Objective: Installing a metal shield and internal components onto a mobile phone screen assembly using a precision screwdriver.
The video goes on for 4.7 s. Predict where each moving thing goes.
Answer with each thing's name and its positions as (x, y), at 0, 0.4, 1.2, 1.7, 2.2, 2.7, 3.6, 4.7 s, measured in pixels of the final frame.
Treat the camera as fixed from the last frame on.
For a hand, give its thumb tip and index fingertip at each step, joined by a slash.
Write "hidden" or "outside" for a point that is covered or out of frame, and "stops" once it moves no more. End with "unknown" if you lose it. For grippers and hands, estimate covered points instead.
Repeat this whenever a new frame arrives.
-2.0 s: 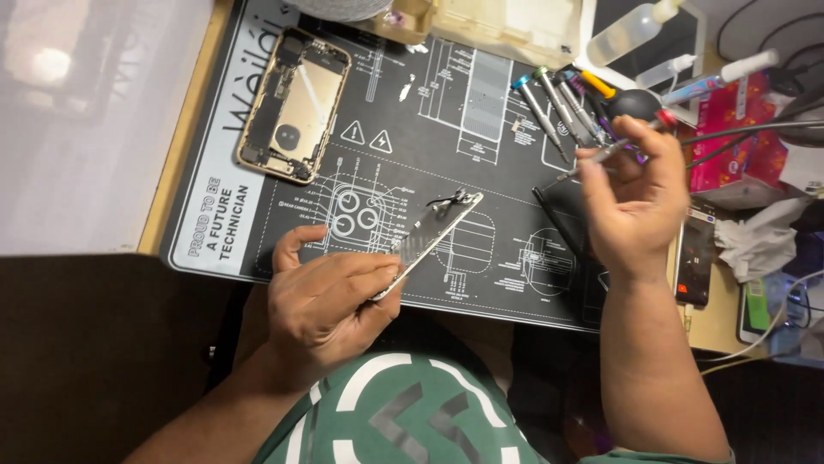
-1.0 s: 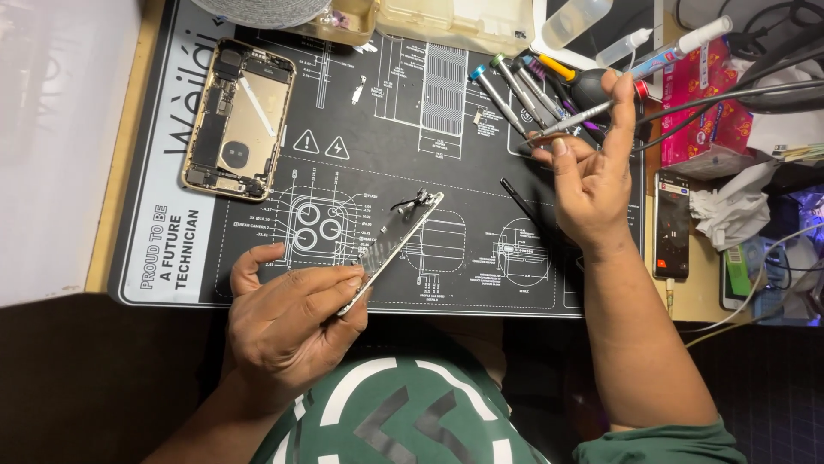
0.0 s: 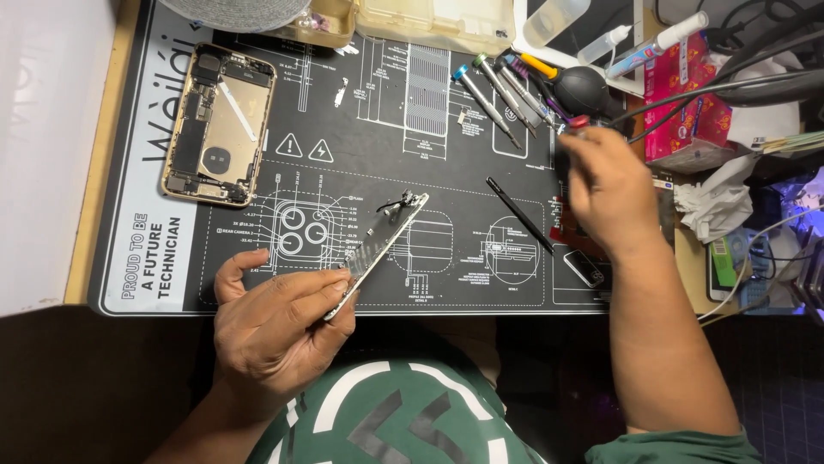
white phone screen assembly: (373, 253) (374, 255) (374, 252) (374, 253) (372, 252) (362, 254) stops
silver screwdriver with blue cap: (485, 106) (485, 106) (589, 169) (576, 171) (588, 235) (476, 322) (424, 325) (420, 326)
silver screwdriver with red cap: (575, 130) (570, 138) (558, 154) stops
right hand: (580, 168)/(564, 138) (511, 126)/(515, 110) (553, 170)/(566, 163) (541, 173)/(553, 166) (549, 231)/(570, 218) (450, 311)/(457, 299) (403, 314)/(408, 307) (390, 311)/(390, 307)

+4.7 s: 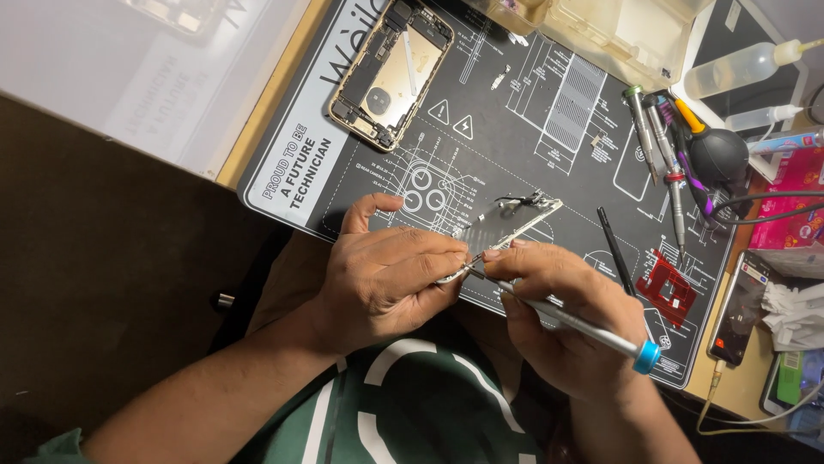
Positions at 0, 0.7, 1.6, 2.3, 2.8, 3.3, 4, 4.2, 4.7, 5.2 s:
white phone screen assembly: (497, 233) (493, 235) (492, 233) (494, 232) (492, 232) (502, 243) (500, 252) (501, 254) (508, 255) (507, 251)
silver screwdriver with blue cap: (573, 322) (555, 280) (550, 283) (540, 289) (653, 207) (651, 273) (650, 307) (665, 295) (627, 131) (617, 133)
left hand: (469, 267)/(464, 269) (466, 275)/(462, 268) (464, 268)/(461, 269) (465, 267)/(459, 269) (463, 260)/(460, 256) (463, 258)/(485, 255) (468, 269)/(473, 265) (480, 272)/(484, 258) stops
right hand: (513, 298)/(519, 294) (496, 282)/(690, 250) (554, 286)/(630, 280) (539, 295)/(605, 298) (641, 207)/(646, 198) (608, 246)/(609, 236) (607, 281)/(624, 273) (623, 274)/(631, 262) (587, 124)/(593, 123) (580, 120)/(588, 121)

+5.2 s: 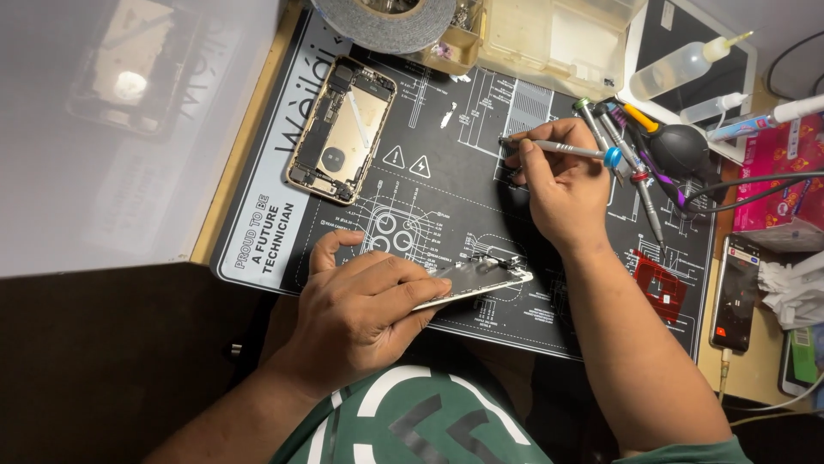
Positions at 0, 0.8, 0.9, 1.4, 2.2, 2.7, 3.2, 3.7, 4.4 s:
white phone screen assembly: (470, 284) (479, 236) (467, 227) (453, 241) (451, 244) stops
silver screwdriver with blue cap: (566, 150) (632, 203) (631, 234) (563, 274) (555, 271) (559, 272) stops
left hand: (446, 296)/(444, 294) (449, 256)/(451, 249) (452, 242)/(448, 237) (448, 248)/(446, 243) (449, 248)/(445, 245) stops
right hand: (529, 142)/(537, 143) (581, 200)/(597, 187) (573, 227)/(589, 211) (509, 258)/(515, 258) (503, 255)/(506, 257) stops

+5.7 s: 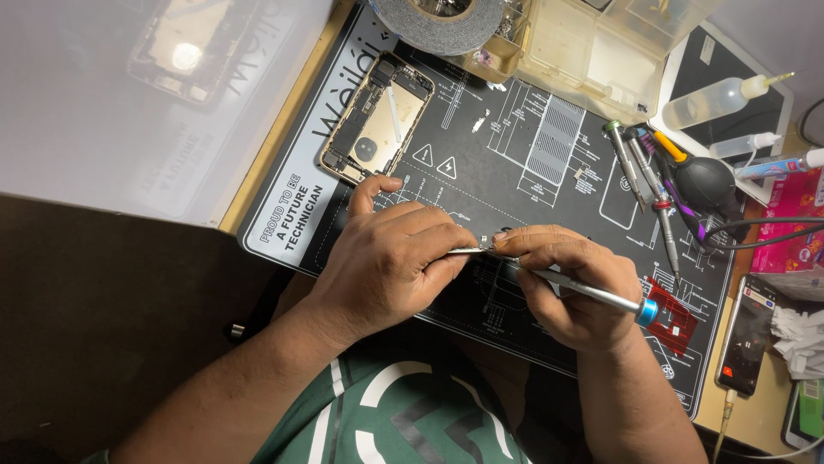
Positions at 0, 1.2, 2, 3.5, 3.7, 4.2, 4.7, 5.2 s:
white phone screen assembly: (474, 250) (472, 254) (479, 251) (496, 255) (499, 253) (502, 247) stops
silver screwdriver with blue cap: (579, 287) (549, 246) (547, 251) (662, 158) (626, 154) (606, 172) (609, 161) (606, 168)
left hand: (468, 249)/(467, 250) (479, 262)/(465, 251) (470, 254)/(467, 252) (462, 264)/(472, 258) (463, 262)/(473, 255) stops
right hand: (525, 266)/(529, 268) (493, 256)/(493, 235) (531, 260)/(590, 229) (628, 153)/(638, 149) (584, 153)/(602, 148) (573, 164)/(587, 161) (577, 153)/(592, 152) (573, 160)/(588, 158)

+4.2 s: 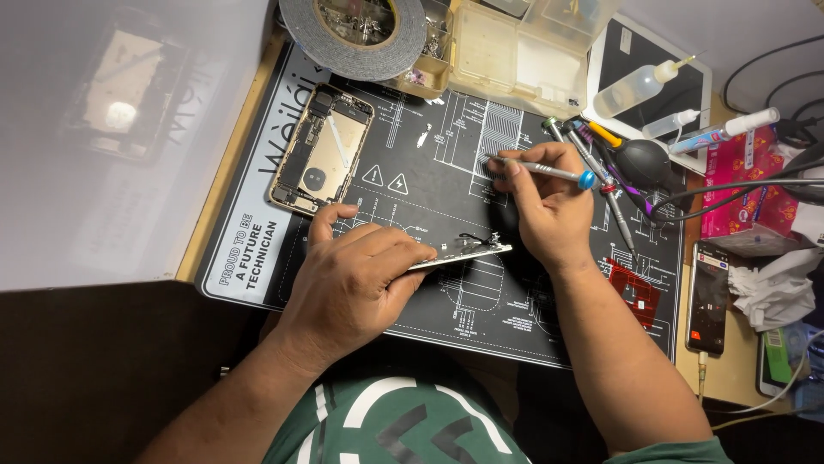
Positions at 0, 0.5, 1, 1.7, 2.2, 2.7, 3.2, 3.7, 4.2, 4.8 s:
white phone screen assembly: (456, 254) (456, 254) (456, 253) (447, 240) (436, 236) (437, 242) stops
silver screwdriver with blue cap: (543, 169) (545, 158) (543, 165) (589, 171) (517, 248) (516, 255) (519, 255) (516, 256) (516, 257) (558, 247)
left hand: (420, 272)/(428, 262) (419, 272)/(428, 261) (417, 270)/(426, 261) (413, 259)/(429, 225) (432, 271)/(428, 256) (428, 267)/(425, 269) (426, 267)/(428, 266) (426, 267)/(432, 260) (427, 266)/(432, 259) (403, 255)/(403, 274)
right hand: (513, 165)/(525, 161) (515, 155)/(529, 152) (513, 162)/(526, 158) (559, 165)/(566, 160) (491, 251)/(500, 249) (478, 256)/(490, 257) (481, 256)/(490, 257) (478, 256)/(488, 257) (477, 256)/(489, 258) (520, 240)/(527, 239)

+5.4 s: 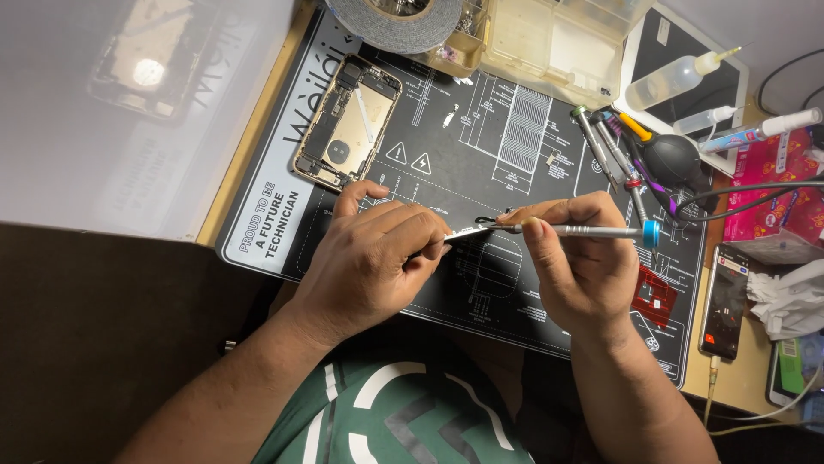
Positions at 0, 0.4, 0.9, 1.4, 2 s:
silver screwdriver with blue cap: (579, 231) (577, 229) (553, 214) (539, 207) (543, 202)
right hand: (531, 223)/(548, 227) (526, 222)/(543, 226) (496, 227)/(513, 217) (500, 229)/(573, 159) (547, 203)/(581, 151)

